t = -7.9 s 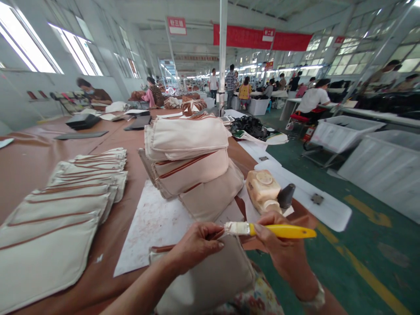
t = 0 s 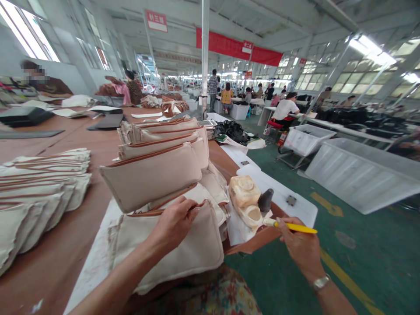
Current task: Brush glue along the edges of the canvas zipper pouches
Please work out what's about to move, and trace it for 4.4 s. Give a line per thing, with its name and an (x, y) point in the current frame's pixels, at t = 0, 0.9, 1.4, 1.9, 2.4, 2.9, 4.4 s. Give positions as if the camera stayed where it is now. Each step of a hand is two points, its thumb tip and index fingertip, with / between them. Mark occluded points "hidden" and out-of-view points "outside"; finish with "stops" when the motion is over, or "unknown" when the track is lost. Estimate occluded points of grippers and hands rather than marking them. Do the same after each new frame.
yellow-handled glue brush: (289, 226) (262, 230) (256, 226) (266, 234) hidden hidden (273, 216)
cream canvas zipper pouch: (169, 245) (167, 259) (168, 260) (166, 261) (218, 257) (172, 255) (182, 280)
left hand: (198, 208)/(200, 212) (204, 225)/(207, 228) (205, 234)/(206, 237) (204, 255)/(205, 257) (220, 215)/(221, 233) (176, 225)/(159, 241) (212, 245)/(213, 248)
right hand: (277, 220)/(278, 221) (246, 225)/(246, 229) (245, 221)/(244, 224) (248, 228)/(251, 238) unknown

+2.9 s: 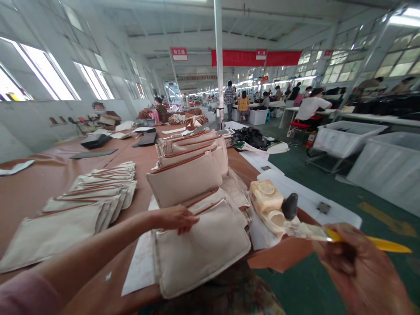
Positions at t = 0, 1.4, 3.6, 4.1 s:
yellow-handled glue brush: hidden (290, 212) (284, 232) (296, 232)
cream canvas zipper pouch: (200, 247) (209, 270) (66, 244) (66, 244)
cream canvas zipper pouch: hidden (198, 222) (198, 222) (205, 230)
left hand: (203, 218)/(190, 231) (234, 236)/(235, 240) (195, 207)/(194, 204) (213, 197)/(213, 196)

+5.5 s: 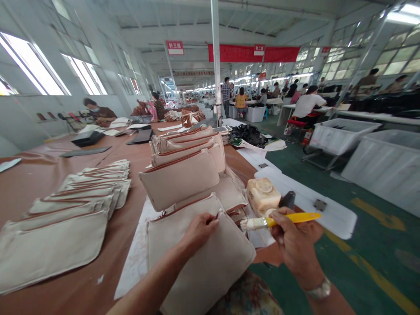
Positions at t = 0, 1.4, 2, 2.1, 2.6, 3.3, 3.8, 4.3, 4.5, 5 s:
yellow-handled glue brush: (281, 220) (288, 237) (324, 238) (329, 238) (355, 238) (297, 221) (317, 237) (269, 233) (284, 236) (274, 231)
cream canvas zipper pouch: (198, 254) (200, 278) (210, 269) (239, 256) (187, 247) (184, 249) (186, 254) (199, 269) stops
left hand: (217, 224)/(218, 225) (244, 265)/(238, 265) (246, 246)/(234, 246) (263, 219)/(242, 226) (191, 195)/(181, 203) (212, 215)/(206, 217) (213, 219)/(213, 223) (220, 236)/(222, 239) (221, 237)/(222, 240) (228, 259)/(225, 260)
right hand: (274, 212)/(276, 218) (275, 227)/(278, 238) unknown

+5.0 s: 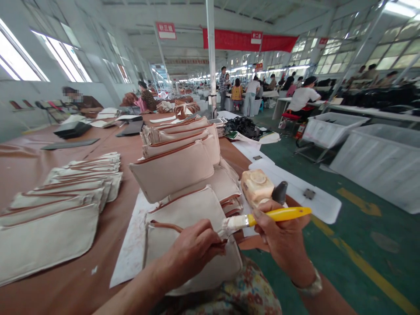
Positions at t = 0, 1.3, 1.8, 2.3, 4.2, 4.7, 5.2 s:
yellow-handled glue brush: (266, 218) hidden hidden (296, 223) (278, 250) (293, 233) (304, 221)
cream canvas zipper pouch: (194, 258) (96, 288) (31, 256) stops
cream canvas zipper pouch: (187, 207) (187, 207) (187, 207) (185, 227) (180, 231) hidden (186, 247)
left hand: (222, 246)/(218, 247) (90, 247)/(71, 254) (155, 204)/(158, 198) (200, 196)/(198, 198) (210, 247)/(206, 252) (207, 152)/(206, 187) (201, 207)/(198, 206)

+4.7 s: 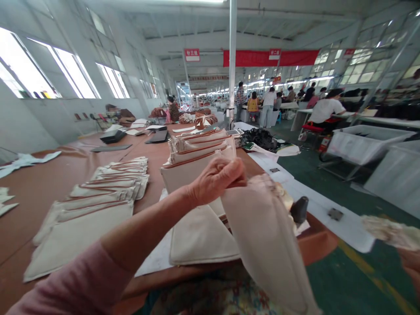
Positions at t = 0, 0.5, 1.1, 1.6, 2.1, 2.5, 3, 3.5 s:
yellow-handled glue brush: (312, 244) (325, 235) (296, 226) (313, 234) (322, 237) (313, 236) (276, 216) (264, 208)
cream canvas zipper pouch: (266, 241) (208, 243) (210, 244) (211, 246) (209, 251) (208, 250) (211, 254) (213, 258)
left hand: (238, 161)/(232, 190) (219, 211)/(216, 210) (218, 217)/(217, 217) (219, 222)/(218, 227) (218, 226)/(218, 230) (214, 224)/(212, 226) (227, 223)/(228, 226) (229, 230)/(230, 234)

